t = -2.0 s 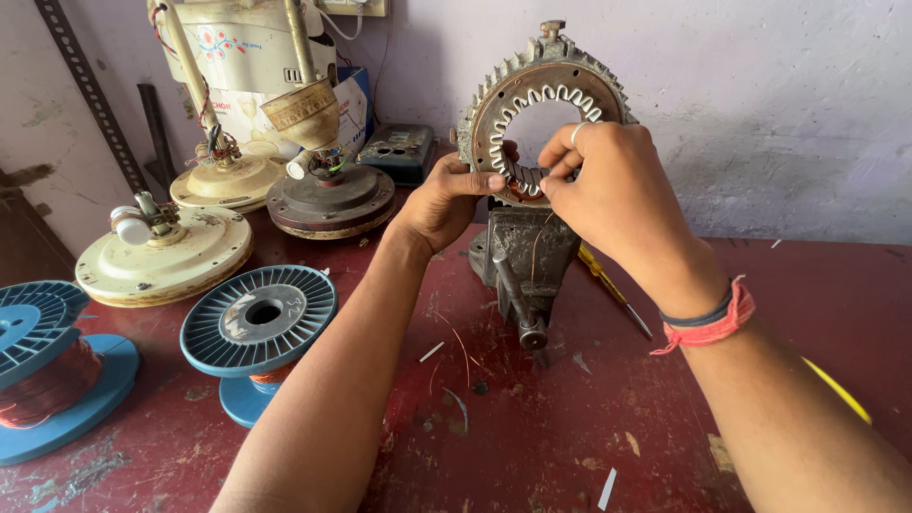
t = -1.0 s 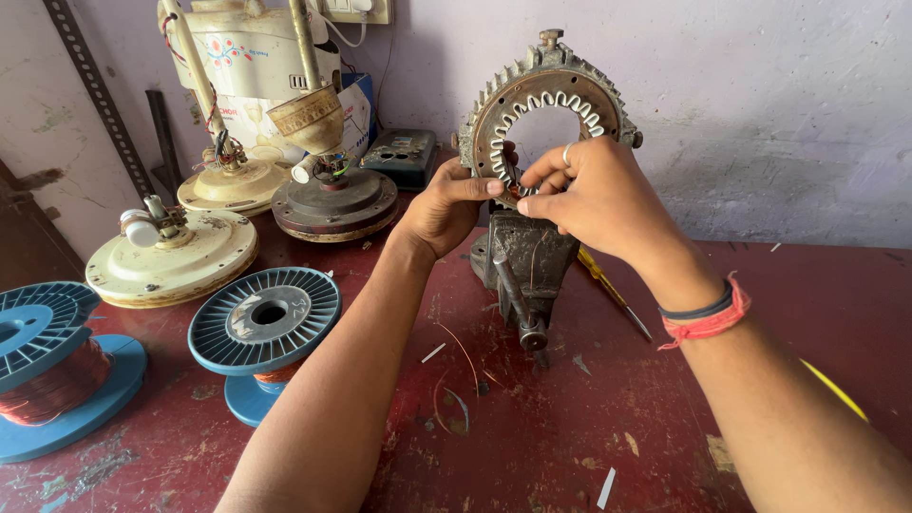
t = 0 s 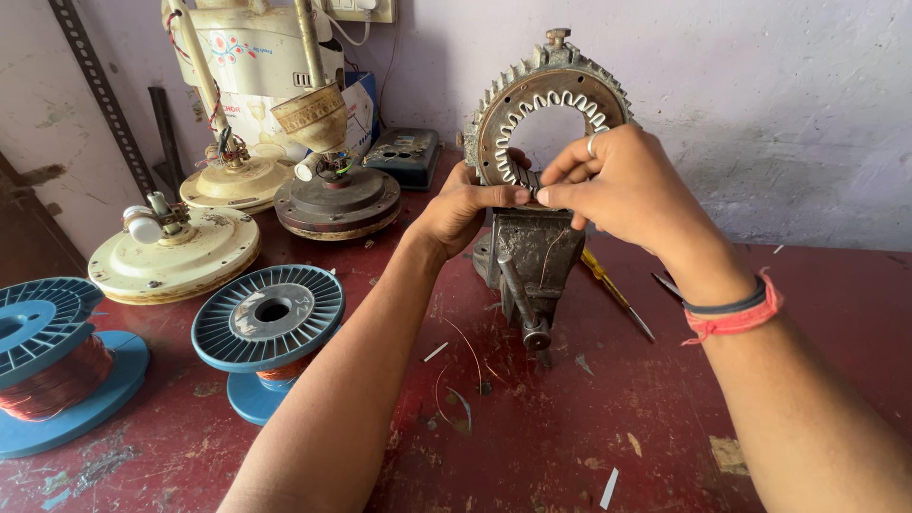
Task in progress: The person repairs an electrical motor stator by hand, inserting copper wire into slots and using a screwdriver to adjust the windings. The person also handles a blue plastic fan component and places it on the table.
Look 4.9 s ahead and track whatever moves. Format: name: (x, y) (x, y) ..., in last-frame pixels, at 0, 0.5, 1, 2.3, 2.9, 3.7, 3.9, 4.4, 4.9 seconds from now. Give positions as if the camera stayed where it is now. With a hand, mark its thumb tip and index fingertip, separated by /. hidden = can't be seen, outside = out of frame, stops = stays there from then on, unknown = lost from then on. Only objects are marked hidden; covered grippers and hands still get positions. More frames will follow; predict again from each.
thin copper winding wire: (549, 249) (558, 256) (571, 237) (551, 246) (545, 250) (547, 252) (568, 267) (569, 279) (565, 288)
right hand: (546, 195)/(550, 187) (564, 205)/(582, 196) (582, 208)/(609, 208) (541, 177)/(536, 172) (543, 192)/(520, 170) (549, 205)/(538, 174) (565, 192)/(560, 195) (570, 192)/(574, 212) (557, 216)/(565, 231)

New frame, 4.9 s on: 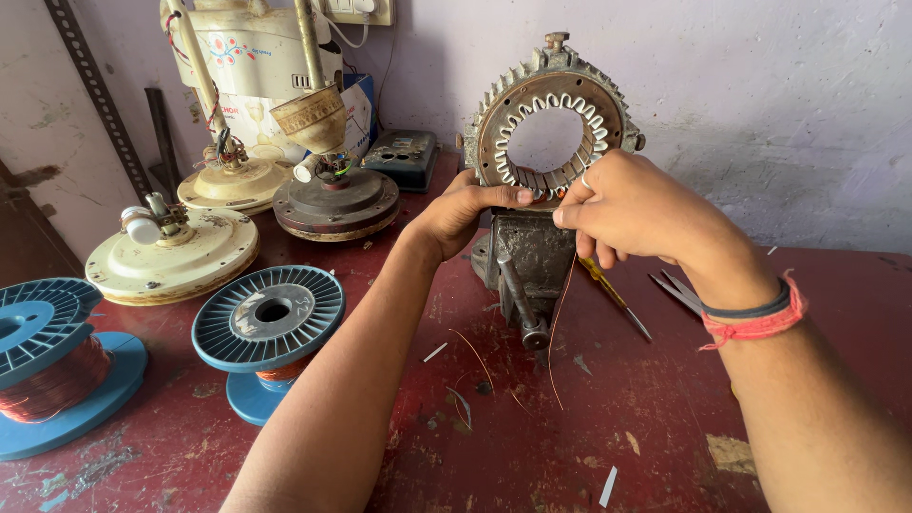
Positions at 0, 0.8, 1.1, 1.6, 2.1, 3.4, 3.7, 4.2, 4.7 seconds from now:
thin copper winding wire: (564, 288) (550, 291) (527, 294) (545, 260) (545, 260) (545, 260) hidden hidden hidden
left hand: (524, 199)/(528, 179) (525, 200)/(523, 173) (525, 201)/(521, 173) (514, 193)/(487, 170) (515, 211)/(518, 182) (522, 261)/(527, 224) (523, 252)/(527, 214) (531, 219)/(526, 180) (540, 223)/(538, 187)
right hand: (556, 216)/(565, 231) (547, 242)/(564, 259) (541, 244)/(570, 261) (621, 187)/(649, 211) (539, 199)/(548, 151) (549, 238)/(542, 212) (553, 216)/(546, 191) (556, 211)/(552, 181) (611, 165)/(638, 142)

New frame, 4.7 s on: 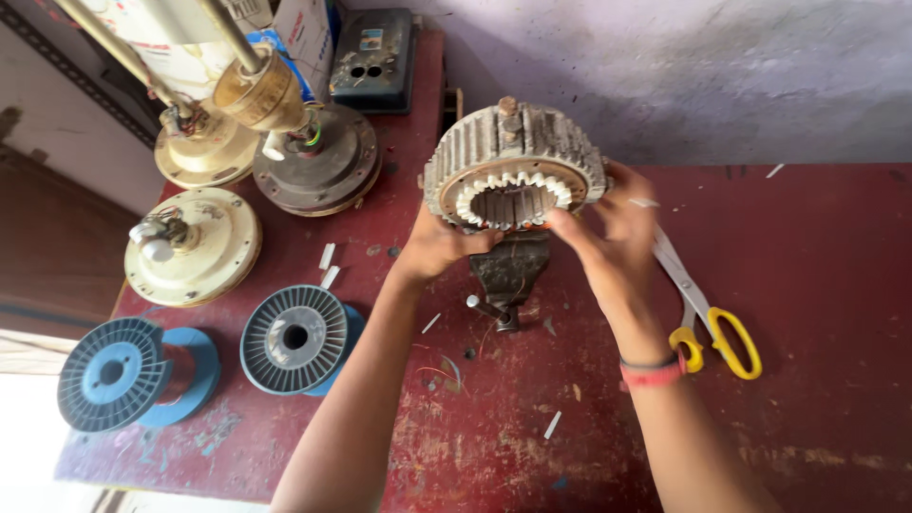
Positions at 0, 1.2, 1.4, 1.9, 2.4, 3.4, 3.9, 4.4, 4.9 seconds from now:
thin copper winding wire: hidden (508, 284) (506, 280) (508, 266) (519, 287) (510, 256) (507, 329) (520, 303) (506, 356)
left hand: (497, 239)/(498, 195) (492, 248)/(482, 198) (492, 245)/(481, 195) (494, 247)/(488, 190) (498, 249)/(492, 192) (499, 247)/(490, 193) (502, 247)/(493, 191) (418, 257)/(395, 226) (478, 305)/(521, 271)
right hand: (549, 222)/(585, 180) (544, 332)/(541, 328) (518, 277)/(518, 267) (508, 281)/(510, 287) (537, 346)/(532, 351) (510, 280)/(506, 279) (484, 483)/(482, 480) (532, 332)/(531, 329) (510, 340)/(510, 339)

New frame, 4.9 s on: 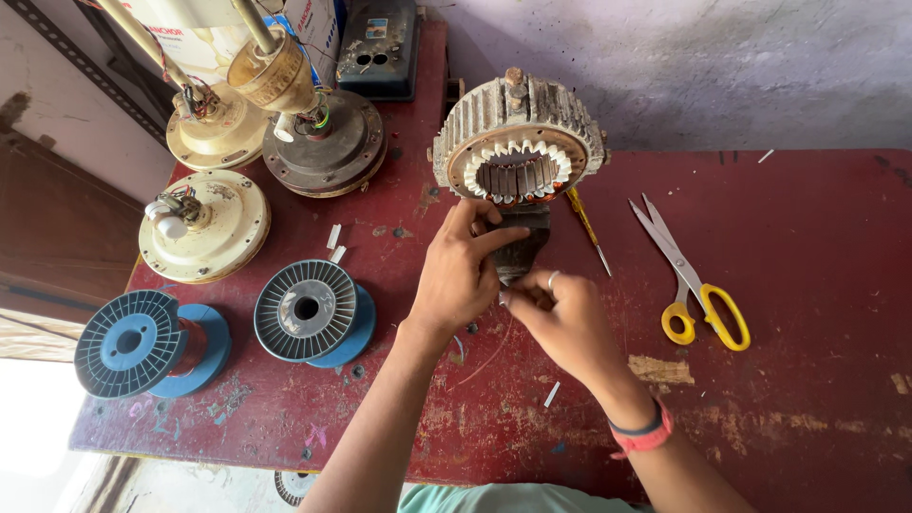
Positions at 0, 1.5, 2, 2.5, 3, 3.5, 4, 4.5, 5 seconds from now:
thin copper winding wire: (507, 316) (499, 198) (499, 197) (498, 193) (490, 195) (489, 198) (491, 198) (495, 201) (502, 204)
left hand: (482, 263)/(523, 230) (465, 88)/(502, 118) (456, 92)/(510, 123) (455, 97)/(501, 123) (446, 99)/(489, 120) (440, 99)/(489, 134) (442, 103)/(487, 135) (447, 103)/(486, 129) (455, 130)/(481, 141)
right hand: (511, 298)/(511, 299) (518, 192)/(503, 163) (514, 177)/(511, 165) (510, 177)/(513, 159) (485, 210)/(494, 192) (486, 212)/(490, 200) (489, 218)/(494, 200) (491, 224)/(498, 206) (505, 222)/(500, 208)

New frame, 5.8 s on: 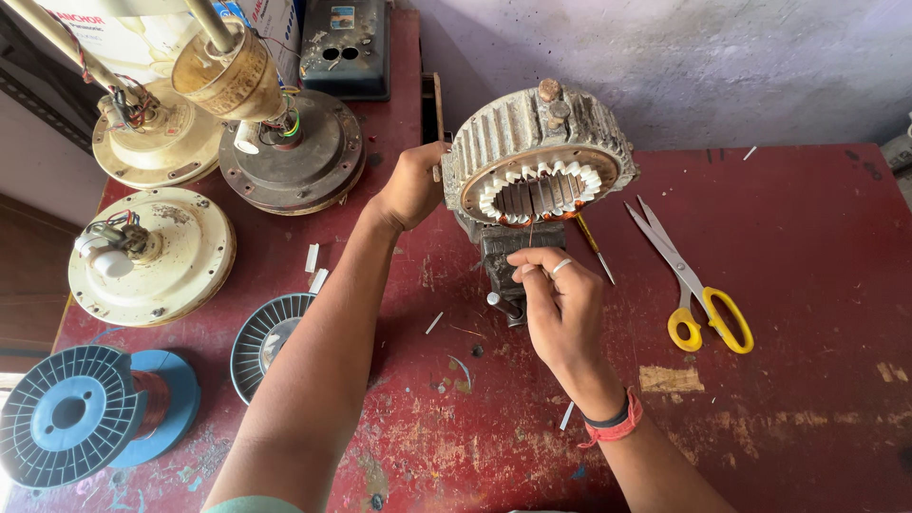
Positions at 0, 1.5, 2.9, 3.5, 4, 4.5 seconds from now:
yellow-handled screwdriver: (589, 235) (589, 235) hidden hidden (588, 230) (771, 295)
thin copper winding wire: (530, 238) (521, 250) (523, 267) (523, 267) hidden hidden
left hand: (451, 152)/(482, 164) (529, 236)/(518, 185) (514, 238)/(507, 188) (514, 239)/(502, 182) stops
right hand: (532, 264)/(514, 258) (532, 269)/(516, 256) (547, 235)/(551, 164) (538, 240)/(544, 176) (601, 262)/(605, 245) (646, 270)/(652, 265)

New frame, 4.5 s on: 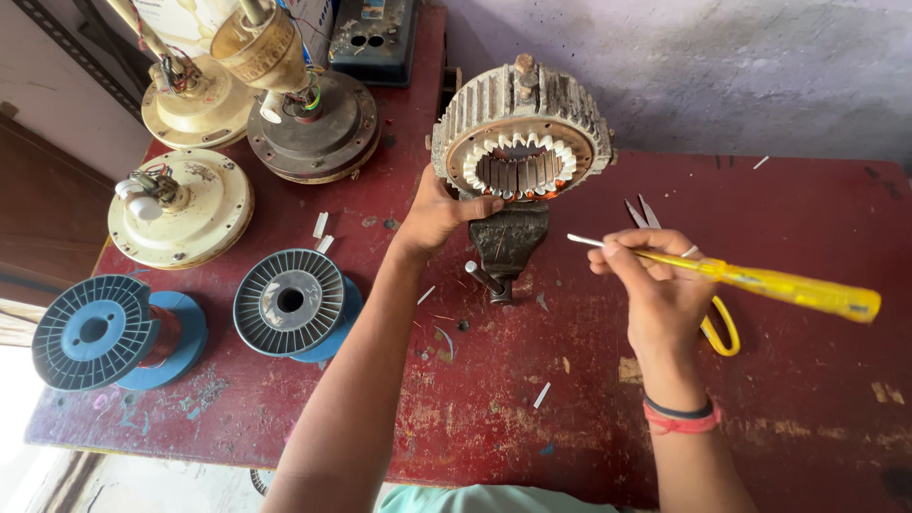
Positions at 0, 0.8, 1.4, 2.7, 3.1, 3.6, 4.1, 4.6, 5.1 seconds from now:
yellow-handled screwdriver: (727, 274) (599, 282) (574, 294) (529, 285) (538, 307) (582, 278) (582, 275) (529, 299) (600, 266)
right hand: (617, 245)/(623, 241) (535, 225)/(543, 216) (528, 227)/(539, 228) (514, 208)/(512, 207) (519, 238)/(522, 226) (518, 225)/(526, 217) (516, 217)/(523, 214) (492, 226)/(502, 229) (528, 217)/(533, 216)

